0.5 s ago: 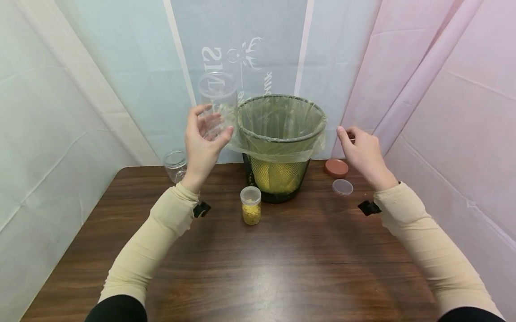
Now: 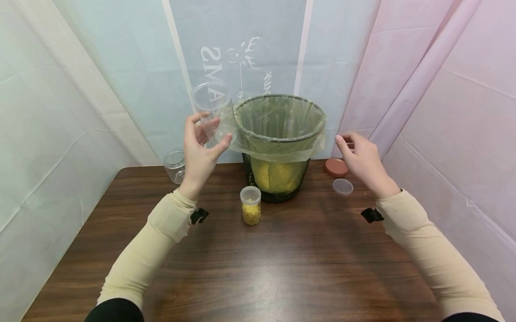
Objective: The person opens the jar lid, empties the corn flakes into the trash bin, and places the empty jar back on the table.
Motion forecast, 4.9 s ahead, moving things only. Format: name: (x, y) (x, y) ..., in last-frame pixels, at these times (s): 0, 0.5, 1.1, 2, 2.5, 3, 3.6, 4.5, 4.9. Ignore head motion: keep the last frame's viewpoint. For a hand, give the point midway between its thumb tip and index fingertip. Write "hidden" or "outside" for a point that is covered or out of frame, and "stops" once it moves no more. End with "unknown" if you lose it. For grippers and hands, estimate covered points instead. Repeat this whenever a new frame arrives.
tall clear empty plastic jar: (214, 113) (210, 126) (206, 140) (198, 159) (190, 170) (183, 176) (179, 180) (176, 182) (174, 183)
left hand: (223, 125) (218, 137) (212, 150) (203, 168) (195, 177) (186, 183) (181, 186) (175, 188) (175, 189)
right hand: (343, 136) (343, 148) (337, 162) (330, 178) (329, 184) (333, 185) unknown

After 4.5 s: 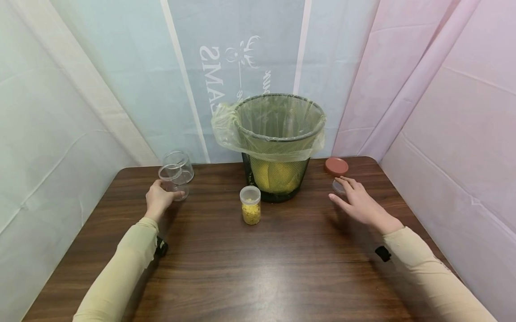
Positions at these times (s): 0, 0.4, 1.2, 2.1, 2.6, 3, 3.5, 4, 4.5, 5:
left hand: (174, 188) (175, 189) (171, 184) (182, 180) (197, 184) (206, 187) (215, 189) (218, 191) stops
right hand: (339, 188) (340, 188) (336, 189) (325, 193) (316, 198) (308, 200) (291, 199) (272, 196) (257, 197) (251, 199)

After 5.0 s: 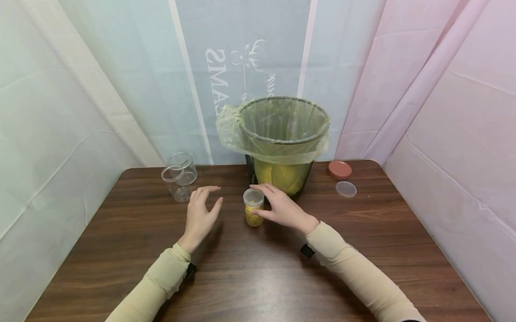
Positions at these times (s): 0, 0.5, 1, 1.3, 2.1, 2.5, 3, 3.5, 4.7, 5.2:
small clear jar of corn flakes: (254, 210) (254, 211) (255, 211) (256, 211) (264, 204) (268, 202) (270, 204) (269, 204) (271, 209) (272, 212)
small translucent screw lid: (254, 197) (254, 198) (257, 198) (259, 198) (271, 191) (280, 188) (287, 188) (287, 188) (287, 191) (288, 197)
left hand: (223, 195) (224, 196) (234, 197) (238, 201) (259, 211) (269, 212) (274, 212) (273, 212) (276, 217) (279, 222)
right hand: (254, 201) (254, 201) (257, 202) (258, 202) (271, 195) (280, 191) (286, 190) (286, 188) (288, 186) (288, 190)

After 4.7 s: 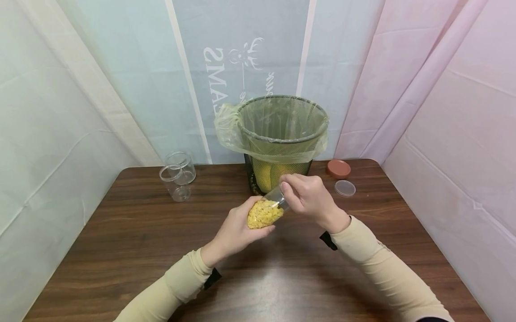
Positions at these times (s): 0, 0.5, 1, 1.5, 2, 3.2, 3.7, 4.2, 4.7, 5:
small clear jar of corn flakes: (270, 208) (271, 211) (268, 203) stops
left hand: (275, 217) (277, 222) (271, 213) (269, 213) (270, 217) (267, 208) (268, 212) (269, 213) stops
right hand: (286, 185) (287, 190) (284, 177) (280, 181) (280, 184) (278, 177) (280, 183) (280, 176) (281, 181) (282, 184)

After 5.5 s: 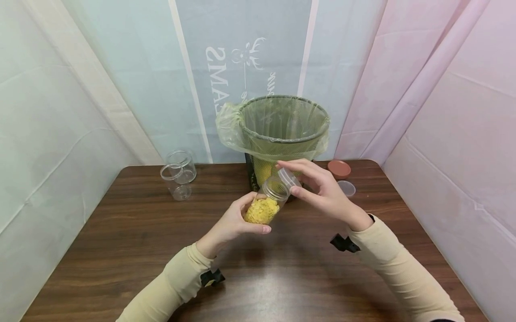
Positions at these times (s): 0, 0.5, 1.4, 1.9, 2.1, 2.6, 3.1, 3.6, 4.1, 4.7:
small clear jar of corn flakes: (267, 202) (265, 199) (253, 194) (249, 194) (246, 194) (242, 194) stops
small translucent screw lid: (289, 181) (300, 182) (326, 188) (334, 191) (338, 193) (347, 195) (349, 200) (350, 202) stops
left hand: (273, 216) (273, 212) (263, 206) (258, 205) (256, 203) (252, 205) stops
right hand: (289, 178) (300, 183) (325, 190) (335, 192) (338, 193) (345, 196) (349, 200) (349, 202) stops

